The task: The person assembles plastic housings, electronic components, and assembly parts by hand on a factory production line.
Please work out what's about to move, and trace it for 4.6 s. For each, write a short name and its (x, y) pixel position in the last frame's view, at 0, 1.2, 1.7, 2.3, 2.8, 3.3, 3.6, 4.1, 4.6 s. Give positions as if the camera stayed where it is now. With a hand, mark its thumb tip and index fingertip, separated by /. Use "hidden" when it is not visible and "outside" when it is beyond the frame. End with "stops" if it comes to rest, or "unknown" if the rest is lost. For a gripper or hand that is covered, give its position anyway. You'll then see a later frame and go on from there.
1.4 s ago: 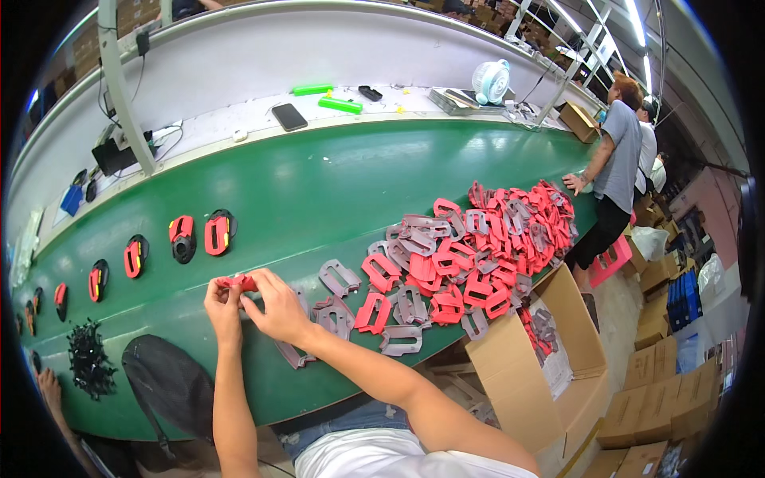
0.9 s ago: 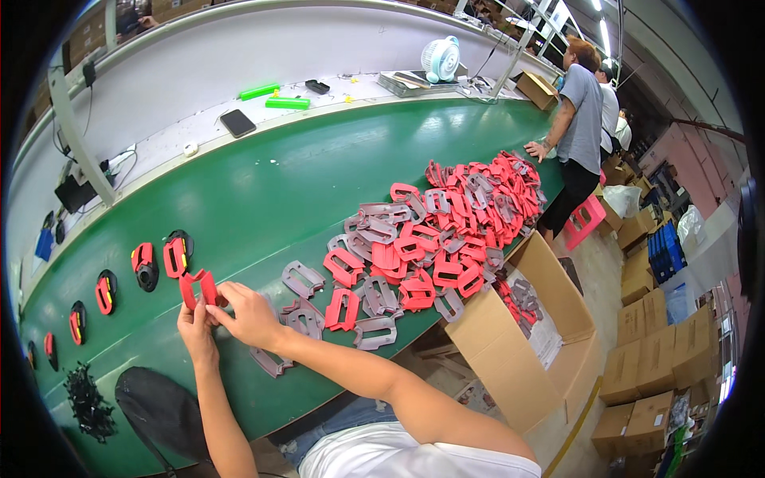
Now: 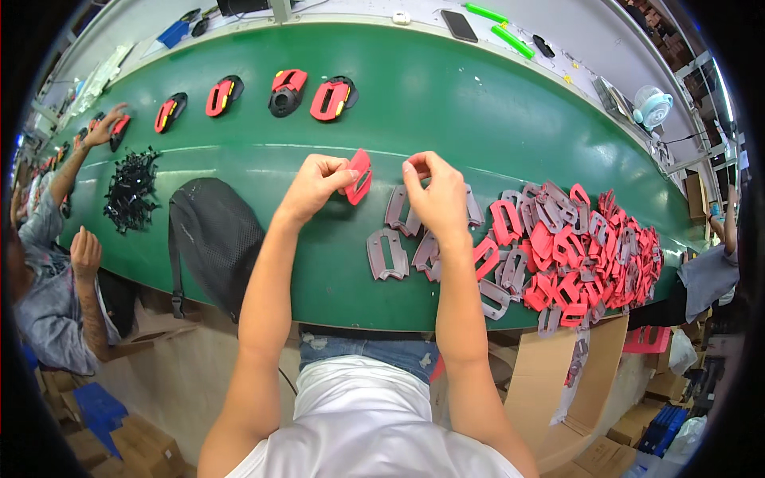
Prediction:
red and grey slotted plastic housing: (357, 177) hidden (337, 189) stops
red and grey slotted plastic housing: (400, 209) (391, 199) (400, 181) (393, 183) (365, 192) (408, 175) (407, 197) stops
left hand: (358, 169)/(345, 187) (384, 173)/(382, 173) (384, 175)/(380, 179) (378, 160)/(379, 162) (367, 152)/(374, 144) (388, 151)/(398, 165) (397, 159)/(399, 169) (397, 154)/(397, 166) (405, 157)/(406, 176)
right hand: (412, 168)/(419, 165) (399, 174)/(401, 170) (395, 175)/(399, 176) (398, 166)/(405, 158) (378, 178)/(379, 152) (412, 159)/(413, 159) (407, 158)/(404, 171) (409, 157)/(405, 176) (411, 157)/(413, 180)

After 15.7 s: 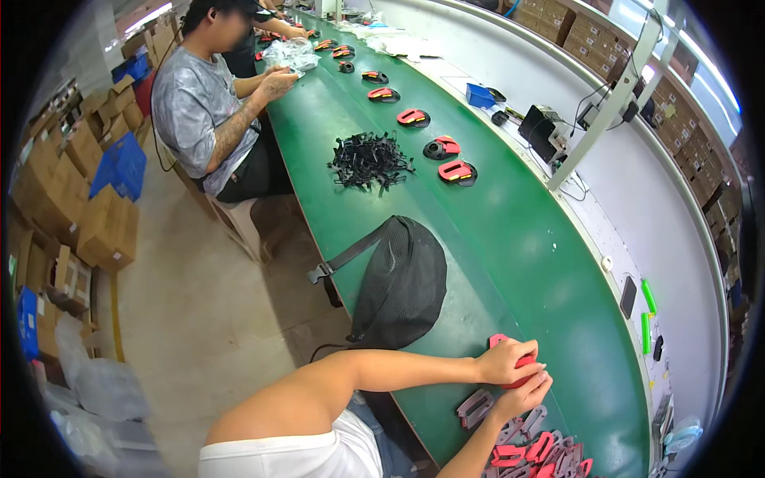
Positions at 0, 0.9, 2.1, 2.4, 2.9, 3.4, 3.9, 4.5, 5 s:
red and grey slotted plastic housing: (521, 369) (517, 375) (531, 357) (533, 359) (525, 358) (517, 360) (511, 371) stops
left hand: (541, 365)/(532, 361) (542, 361)/(532, 358) (517, 345)/(517, 343) (514, 342)/(514, 340) (505, 337)/(504, 336) (503, 350)/(506, 346) (472, 322)/(482, 297) (461, 319)/(466, 287) (455, 323)/(463, 288)
right hand: (547, 373)/(534, 373) (544, 366)/(539, 368) (490, 367)/(508, 357) (492, 363)/(505, 354) (486, 360)/(500, 351) (490, 372)/(507, 370) (514, 394)/(532, 395) (580, 419)/(592, 425) (579, 417)/(594, 425)

